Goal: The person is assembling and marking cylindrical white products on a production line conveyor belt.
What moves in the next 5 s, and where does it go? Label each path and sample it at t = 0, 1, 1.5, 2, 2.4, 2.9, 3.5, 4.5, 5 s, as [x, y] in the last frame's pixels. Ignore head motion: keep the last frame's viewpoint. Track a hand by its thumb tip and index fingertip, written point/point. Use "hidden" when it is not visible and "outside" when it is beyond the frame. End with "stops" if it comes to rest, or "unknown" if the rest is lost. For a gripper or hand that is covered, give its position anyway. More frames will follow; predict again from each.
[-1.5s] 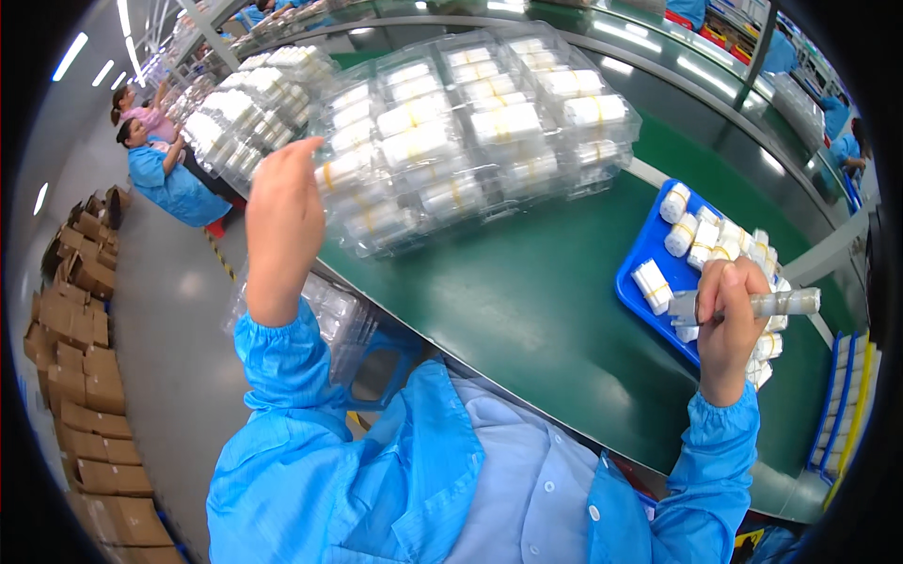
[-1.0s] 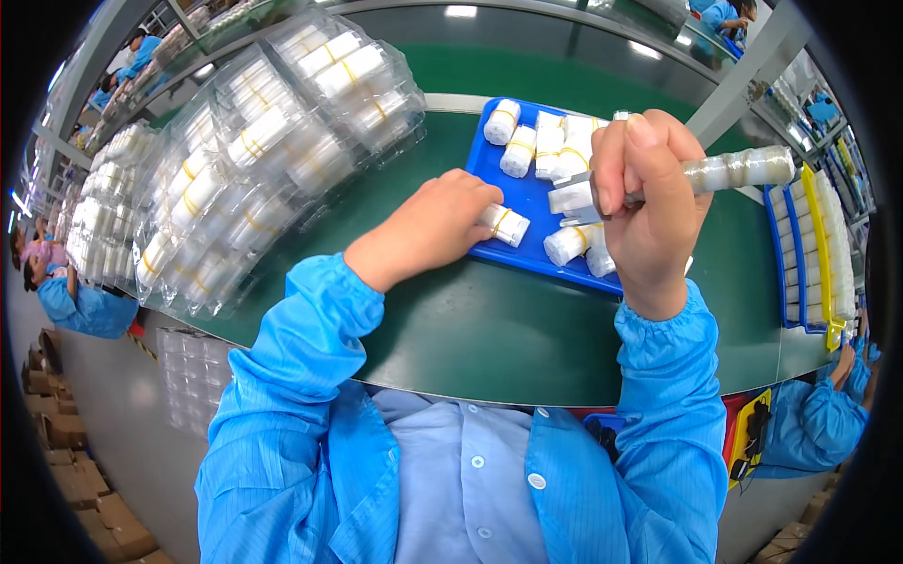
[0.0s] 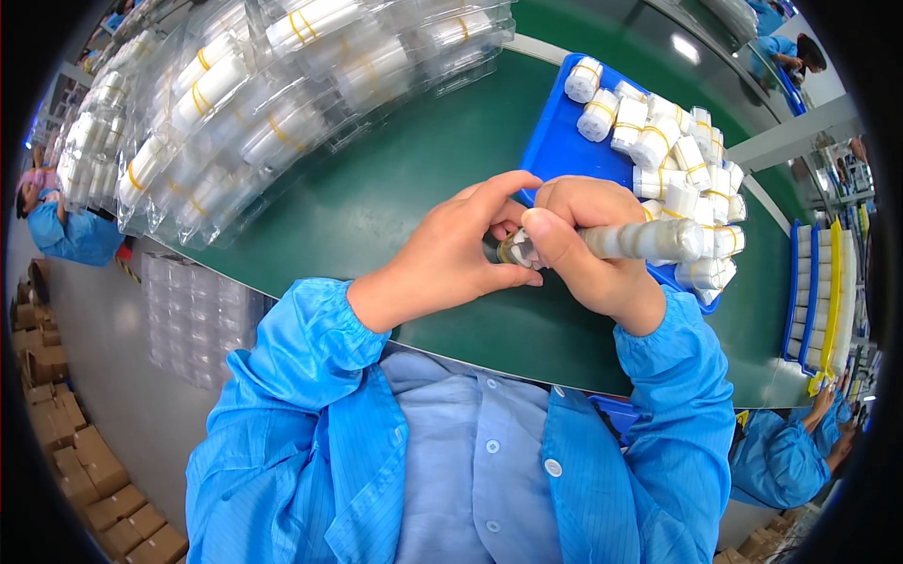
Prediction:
metal blade tool with taped handle: [604, 241] [570, 234] [727, 195] [727, 205] [711, 202] [691, 210] hidden [674, 202] [681, 209]
rubber-banded white bundle: [516, 250] [507, 257] [518, 238] [497, 225] [465, 212] [469, 244] [484, 264] [477, 222] [499, 240]
left hand: [532, 276]/[533, 176] [528, 277]/[530, 229] [522, 246]/[521, 192] [481, 208]/[513, 178] [466, 233]/[465, 171] [484, 258]/[461, 217] [492, 272]/[466, 221] [467, 214]/[483, 176] [493, 236]/[499, 178]
right hand: [523, 217]/[557, 245] [500, 213]/[532, 244] [701, 132]/[686, 185] [695, 142]/[684, 194] [675, 145]/[667, 195] [651, 158]/[646, 206] unknown

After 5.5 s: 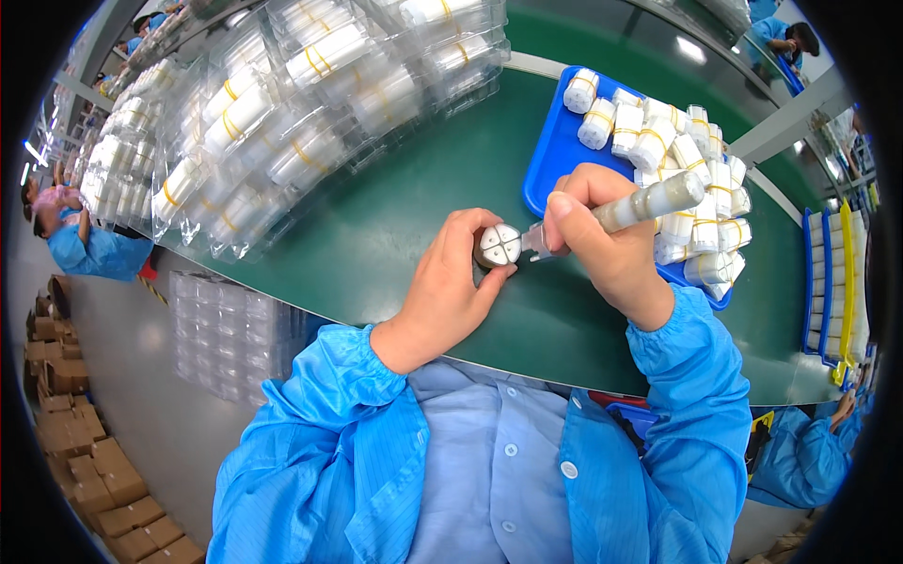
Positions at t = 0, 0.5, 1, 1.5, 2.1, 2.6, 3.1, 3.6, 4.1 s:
metal blade tool with taped handle: [614, 216] [584, 225] [651, 190] [567, 256] [696, 216] [624, 277] [592, 275] [670, 260] [641, 261]
rubber-banded white bundle: [498, 247] [500, 249] [485, 239] [180, 135] hidden hidden hidden hidden hidden
rubber-banded white bundle: hidden hidden hidden hidden hidden [656, 138] [614, 146] [546, 272] [548, 274]
left hand: [505, 267]/[494, 220] [508, 268]/[493, 223] [495, 233]/[482, 203] [206, 171]/[158, 121] [211, 139]/[226, 113] [650, 163]/[643, 126] [606, 174]/[622, 125] [541, 297]/[568, 251] [549, 300]/[566, 256]
right hand: [547, 199]/[563, 230] [522, 210]/[544, 237] [616, 146]/[615, 186] [513, 244]/[543, 261] [638, 178]/[645, 210] [596, 265]/[612, 270] [574, 278]/[593, 275] [627, 232]/[624, 258] [570, 242]/[587, 259]

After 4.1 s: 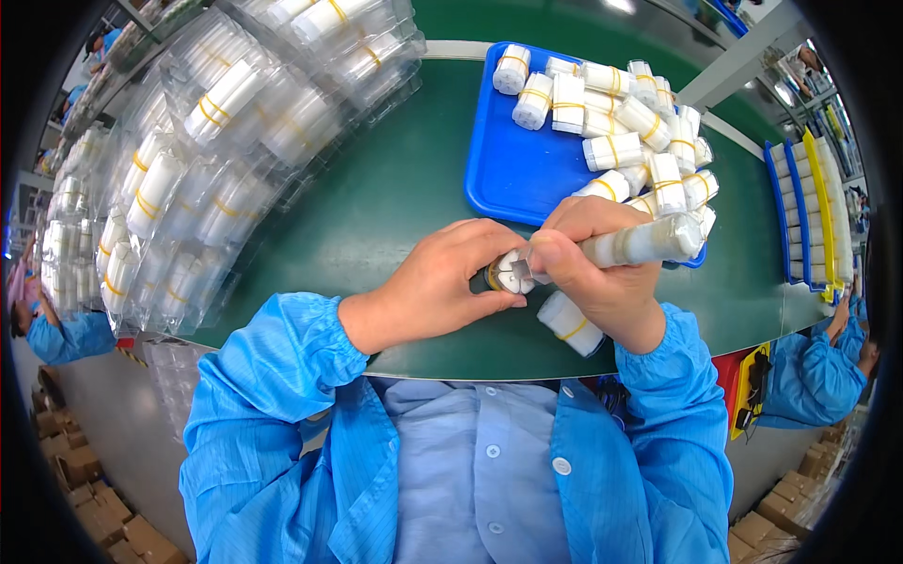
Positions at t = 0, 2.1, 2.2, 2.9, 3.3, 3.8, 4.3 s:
metal blade tool with taped handle: [607, 250] [586, 271] [584, 270] [561, 227] [640, 189] [625, 205] [584, 246]
rubber-banded white bundle: [509, 274] [403, 224] [403, 224] [403, 224] [403, 224] [403, 224] [478, 273]
rubber-banded white bundle: [570, 321] [495, 278] [493, 278] [493, 278] [410, 306] [302, 230] [402, 224]
left hand: [516, 300]/[524, 252] [504, 300]/[507, 218] [504, 300]/[508, 218] [508, 301]/[503, 237] [409, 318]/[403, 228] [428, 241]/[384, 178] [499, 296]/[489, 214]
right hand: [524, 245]/[547, 258] [512, 261]/[529, 271] [510, 262]/[527, 273] [508, 226]/[524, 241] [616, 153]/[610, 184] [596, 171]/[592, 203] [516, 232]/[519, 252]

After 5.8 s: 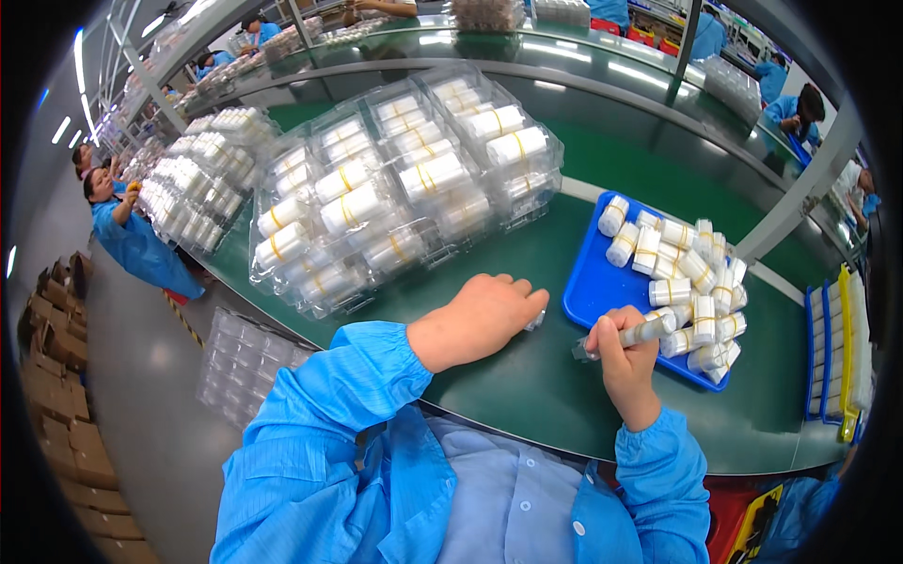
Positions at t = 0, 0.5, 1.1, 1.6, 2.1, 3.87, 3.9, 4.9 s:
metal blade tool with taped handle: [625, 337] [623, 341] [643, 350] [637, 341] [618, 339] [658, 328] [657, 329] [645, 333]
rubber-banded white bundle: [533, 317] [473, 73] [511, 81] hidden hidden hidden hidden hidden
rubber-banded white bundle: [612, 214] [612, 214] [612, 214] [612, 214] [612, 214] [582, 352] stops
left hand: [507, 324]/[533, 298] [468, 91]/[467, 58] [508, 74]/[486, 68] [499, 64]/[503, 57] [430, 93]/[428, 80] [572, 378]/[593, 346] [573, 377]/[594, 346] [571, 371]/[595, 349]
right hand: [599, 320]/[603, 337] [595, 324]/[599, 341] [612, 329]/[613, 343] [606, 321]/[610, 339] [588, 324]/[596, 342] [619, 312]/[621, 334] [621, 312]/[624, 334] [615, 316]/[620, 338]

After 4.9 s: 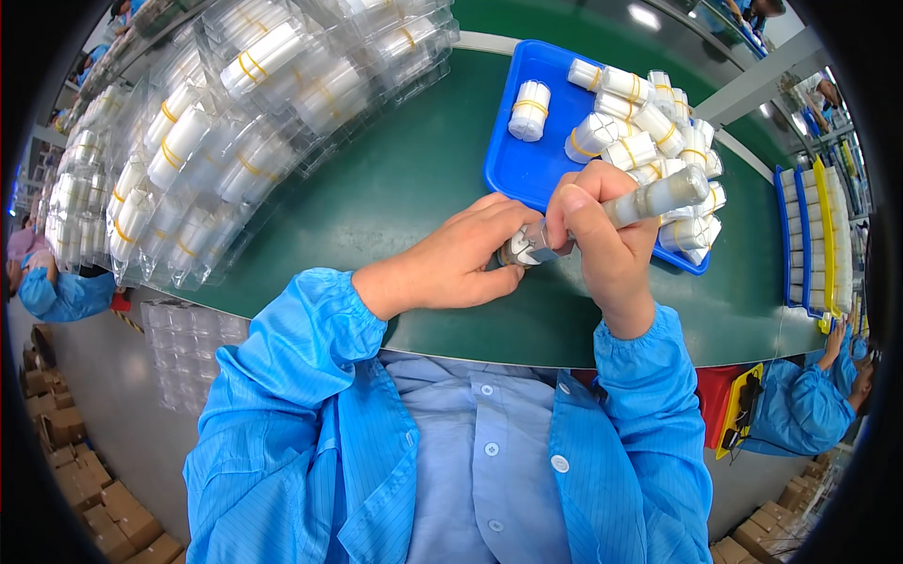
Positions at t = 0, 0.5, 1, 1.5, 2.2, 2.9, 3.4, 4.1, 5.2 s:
metal blade tool with taped handle: [614, 213] [595, 216] [582, 210] [574, 221] [568, 217] [657, 178] [644, 188] [623, 250] [689, 225]
rubber-banded white bundle: [522, 247] [518, 247] [514, 246] [506, 255] [514, 250] [519, 253] [503, 248] outside hidden
rubber-banded white bundle: [529, 110] [529, 110] [529, 110] [529, 110] [529, 110] [529, 110] [529, 110] [529, 110] [530, 248]
left hand: [515, 268]/[542, 235] [537, 277]/[539, 225] [532, 275]/[537, 218] [528, 270]/[535, 229] [531, 273]/[526, 222] [532, 265]/[519, 220] [520, 243]/[517, 208] [249, 10]/outside [515, 277]/[546, 220]
right hand: [565, 191]/[577, 222] [537, 197]/[556, 223] [518, 195]/[543, 225] [512, 209]/[543, 231] [508, 203]/[529, 231] [632, 137]/[623, 172] [612, 153]/[610, 186] [567, 219]/[585, 244] [669, 188]/[656, 214]

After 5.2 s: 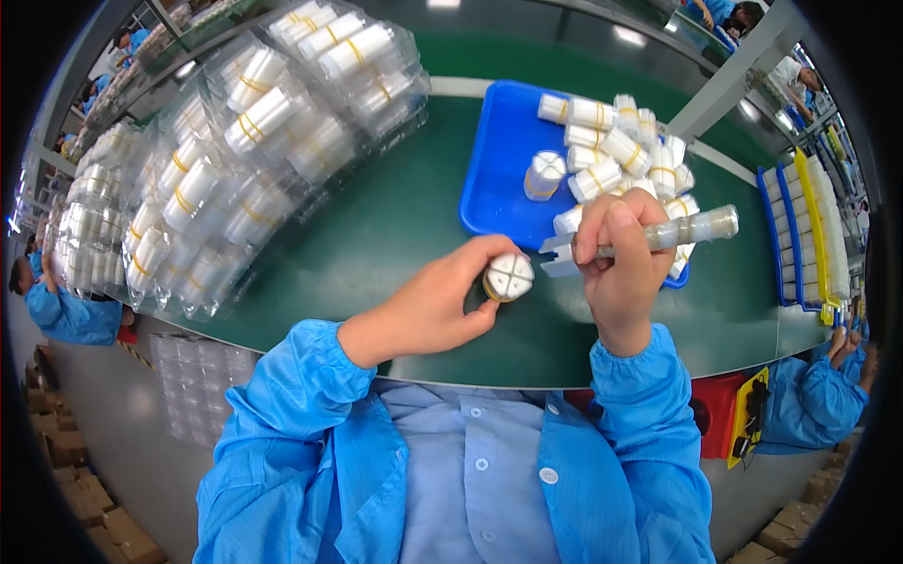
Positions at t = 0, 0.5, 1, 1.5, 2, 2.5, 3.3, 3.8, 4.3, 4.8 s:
metal blade tool with taped handle: [642, 240] [575, 259] [547, 259] [552, 260] [613, 215] [603, 242] [604, 236] [597, 238] [660, 218] [668, 210]
rubber-banded white bundle: [508, 278] [496, 291] [492, 291] [495, 289] [475, 279] [203, 35] [231, 63] hidden hidden hidden
rubber-banded white bundle: [545, 175] [545, 175] [545, 175] [545, 175] [545, 175] [545, 175] [545, 175] [545, 175] [545, 175] [544, 202]
left hand: [491, 304]/[516, 250] [499, 317]/[505, 262] [505, 313]/[499, 272] [504, 318]/[505, 263] [481, 274]/[492, 249] [201, 54]/[185, 20] [209, 66]/[250, 32] [267, 70]/[279, 35] [370, 93]/[403, 52] [549, 227]/[553, 180]
right hand: [618, 208]/[609, 234] [512, 240]/[529, 271] [489, 244]/[517, 266] [495, 248]/[515, 269] [595, 180]/[587, 208] [567, 213]/[568, 240] [562, 210]/[565, 240] [557, 213]/[561, 242] [647, 177]/[636, 203] [659, 169]/[646, 198]

